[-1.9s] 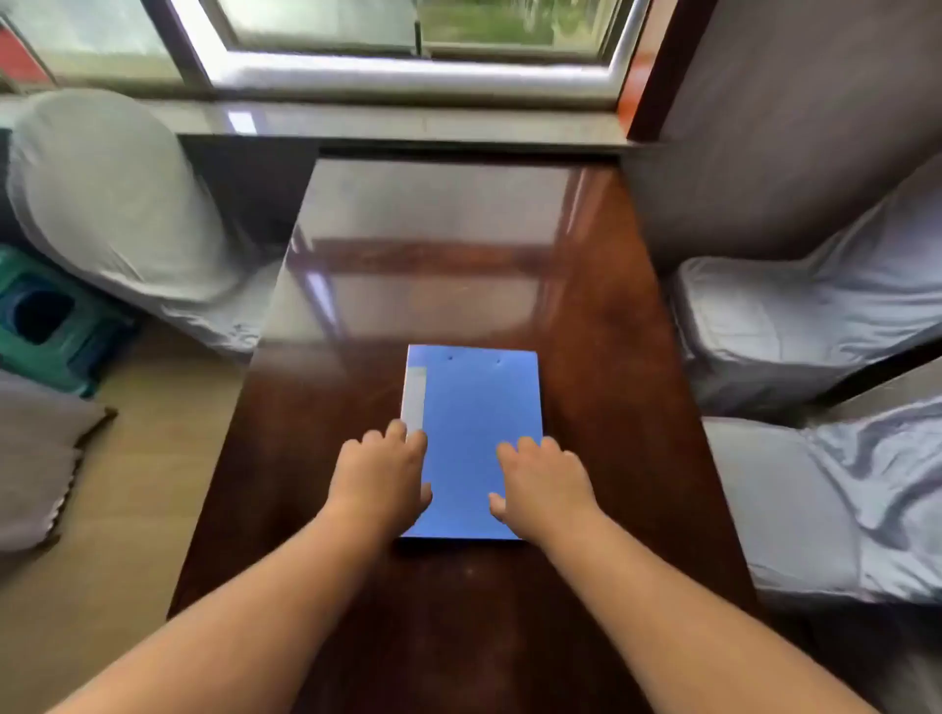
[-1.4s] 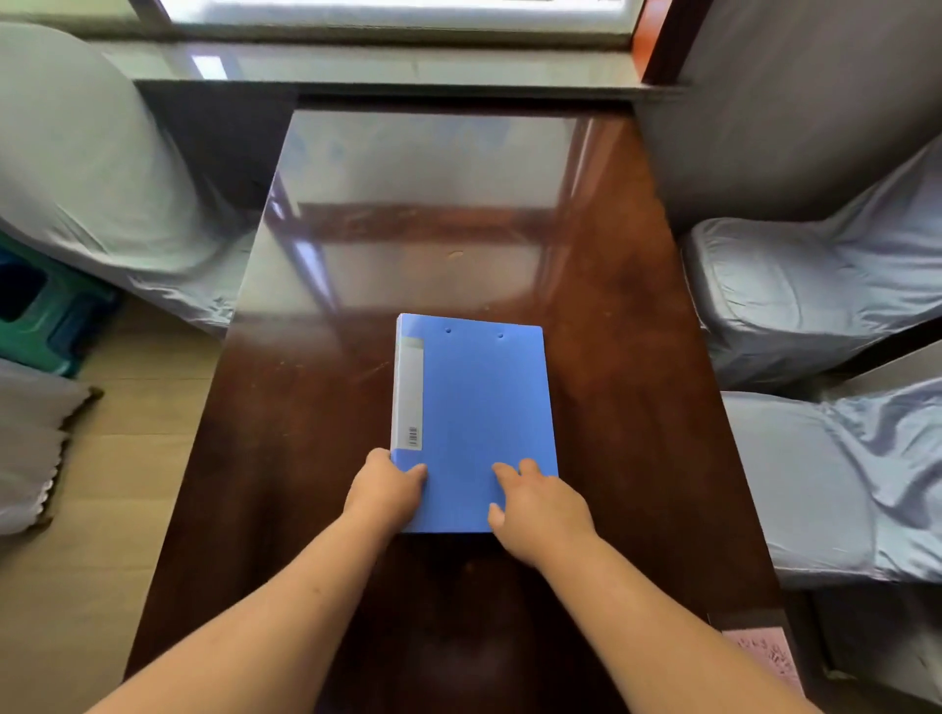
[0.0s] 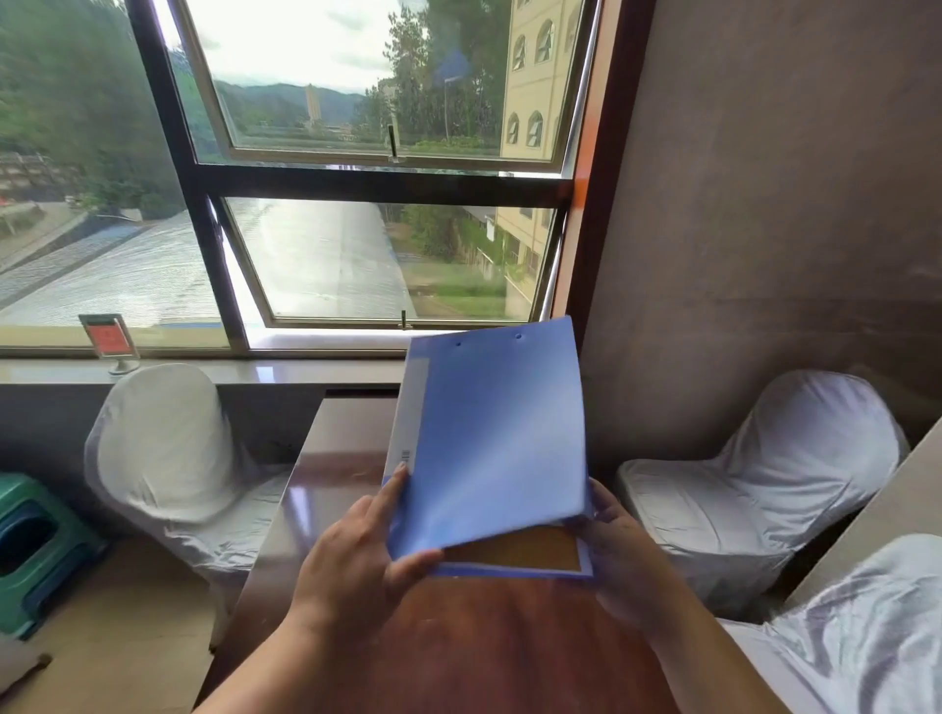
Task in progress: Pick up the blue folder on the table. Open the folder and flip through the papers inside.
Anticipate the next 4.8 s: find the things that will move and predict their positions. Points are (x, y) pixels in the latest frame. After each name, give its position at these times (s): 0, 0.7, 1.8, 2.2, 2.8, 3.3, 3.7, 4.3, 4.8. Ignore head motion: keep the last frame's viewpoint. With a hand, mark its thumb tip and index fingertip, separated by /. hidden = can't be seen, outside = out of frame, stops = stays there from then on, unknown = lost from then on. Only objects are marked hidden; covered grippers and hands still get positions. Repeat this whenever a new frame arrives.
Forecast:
blue folder: (490, 449) (413, 427) (406, 418) (422, 425) (405, 419) (402, 413) (408, 409) stops
orange-banded menu sheet: hidden (513, 432) (442, 392) (352, 395) (343, 404) (334, 402) (330, 380) hidden hidden
orange-banded menu sheet: hidden hidden (528, 431) (514, 426) (502, 422) (494, 408) (451, 379) (362, 403) (357, 394)
menu sheet with drink pictures: hidden hidden hidden hidden hidden hidden (534, 412) (520, 404) (516, 405)
left hand: (442, 545)/(400, 463) (345, 509)/(345, 557) (434, 491)/(381, 468) (334, 492)/(356, 534) (427, 501)/(409, 507) (507, 509)/(486, 506) (437, 450)/(408, 460) (334, 475)/(342, 527) (454, 494)/(437, 483)
right hand: (553, 509)/(548, 479) (577, 499)/(574, 487) (586, 505)/(567, 485) (594, 505)/(572, 484) (580, 493)/(559, 476) (563, 481)/(547, 466) (587, 481)/(566, 462) (591, 476)/(568, 456) (579, 481)/(556, 459)

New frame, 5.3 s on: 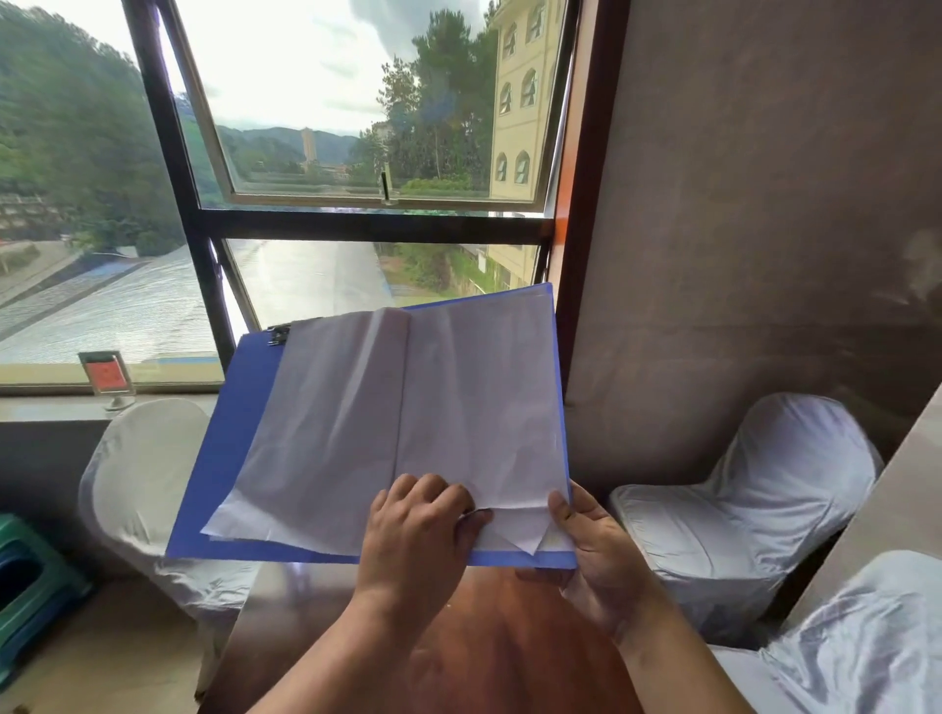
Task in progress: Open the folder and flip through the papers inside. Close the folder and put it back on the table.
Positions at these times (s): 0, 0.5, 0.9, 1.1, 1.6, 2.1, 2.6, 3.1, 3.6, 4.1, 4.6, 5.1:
blue folder: (386, 434) (410, 421) (410, 416) (411, 420) (399, 421) (478, 401) (461, 419) (468, 425) outside outside outside outside
menu sheet with drink pictures: (483, 420) (357, 408) (357, 413) (358, 417) (352, 416) hidden hidden hidden hidden hidden hidden hidden
left hand: (481, 512)/(459, 520) (339, 460)/(315, 489) (303, 500)/(318, 550) (308, 504)/(323, 544) (281, 499)/(295, 535) (442, 553)/(386, 440) (390, 492)/(375, 486) (399, 498)/(383, 492) outside outside outside outside
right hand: (544, 491)/(524, 477) (575, 487)/(555, 468) (577, 478)/(559, 462) (579, 480)/(558, 462) (579, 484)/(558, 463) (543, 479)/(533, 451) (544, 476)/(527, 455) (550, 483)/(534, 462) outside outside outside outside

